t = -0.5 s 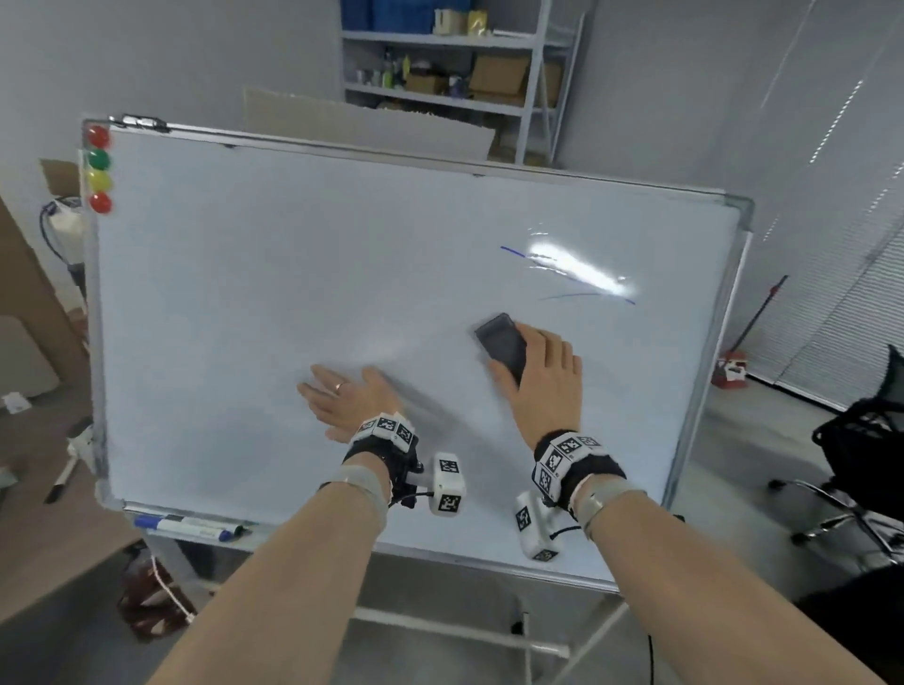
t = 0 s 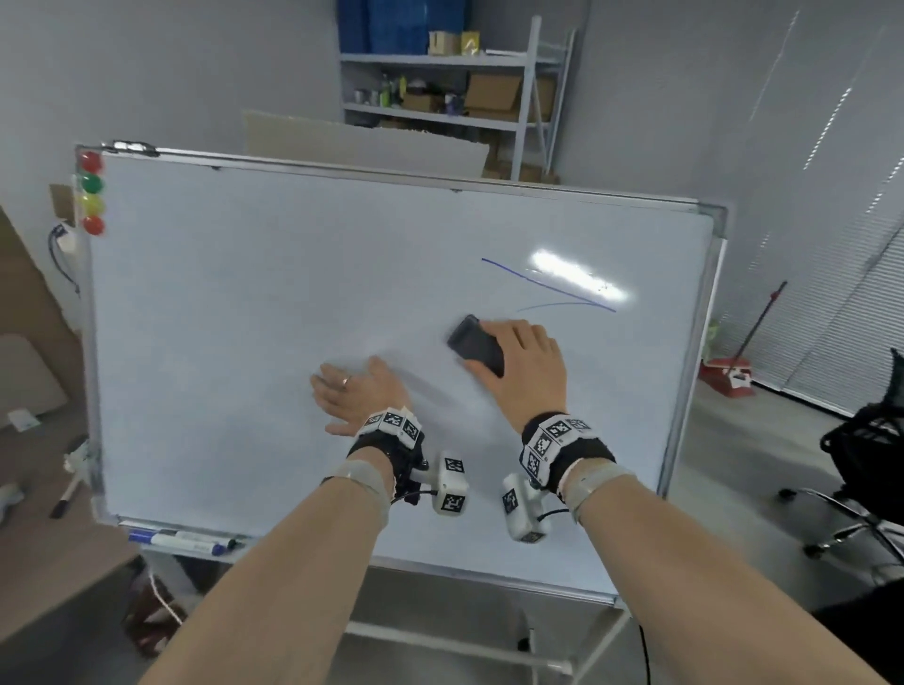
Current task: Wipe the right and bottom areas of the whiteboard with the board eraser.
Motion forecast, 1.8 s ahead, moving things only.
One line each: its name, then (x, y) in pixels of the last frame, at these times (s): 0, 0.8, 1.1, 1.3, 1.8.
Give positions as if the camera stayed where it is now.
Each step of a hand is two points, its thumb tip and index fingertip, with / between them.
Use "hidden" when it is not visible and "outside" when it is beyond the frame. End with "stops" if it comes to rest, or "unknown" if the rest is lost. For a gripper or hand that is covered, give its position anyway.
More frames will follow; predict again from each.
dark gray board eraser: (477, 345) (593, 293) (476, 255) (428, 298) (519, 281)
left hand: (369, 362)/(322, 370) (382, 321)/(338, 326) (319, 333)/(271, 341) (323, 345)/(277, 353) (340, 340)/(305, 342)
right hand: (471, 358)/(490, 330) (577, 299)/(617, 292) (466, 269)/(491, 245) (426, 315)/(435, 279) (509, 290)/(540, 269)

